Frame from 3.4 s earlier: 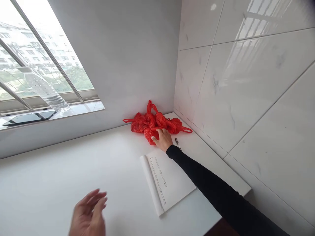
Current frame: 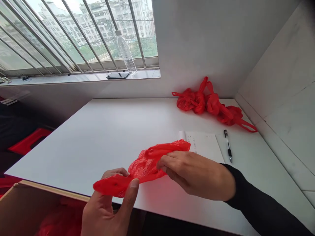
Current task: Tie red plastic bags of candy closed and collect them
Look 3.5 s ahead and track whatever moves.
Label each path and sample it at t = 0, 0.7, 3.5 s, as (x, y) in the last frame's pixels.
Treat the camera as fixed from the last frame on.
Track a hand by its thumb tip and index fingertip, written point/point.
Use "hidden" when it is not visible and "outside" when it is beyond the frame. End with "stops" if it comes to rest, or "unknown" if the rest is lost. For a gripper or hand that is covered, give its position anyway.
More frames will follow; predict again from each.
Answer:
red plastic bag of candy: (150, 164) (158, 162) (153, 165)
left hand: (138, 176)/(127, 176) (142, 175)/(133, 176) (141, 174)/(133, 165)
right hand: (166, 174)/(165, 183) (172, 148)/(168, 150) (164, 171)/(154, 169)

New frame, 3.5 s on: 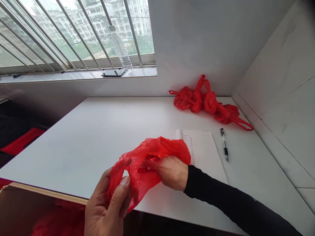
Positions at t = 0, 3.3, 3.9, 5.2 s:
red plastic bag of candy: (147, 165) (161, 194) (167, 190) (160, 184)
left hand: (132, 175)/(125, 166) (180, 184)/(171, 172) (161, 163)/(159, 157) (127, 183)/(131, 162)
right hand: (159, 171)/(148, 169) (157, 182)/(146, 183) (166, 169)/(152, 160) (176, 152)/(181, 157)

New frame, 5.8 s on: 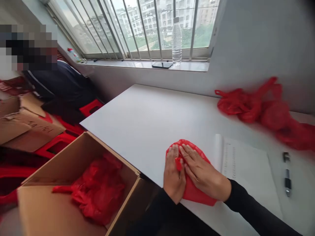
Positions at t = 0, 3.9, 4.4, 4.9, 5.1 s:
red plastic bag of candy: (301, 136) (311, 115) outside (248, 120) (186, 145)
right hand: (184, 166)/(178, 150) (302, 109)/(303, 103) outside (251, 115)/(244, 108) (201, 146)/(191, 139)

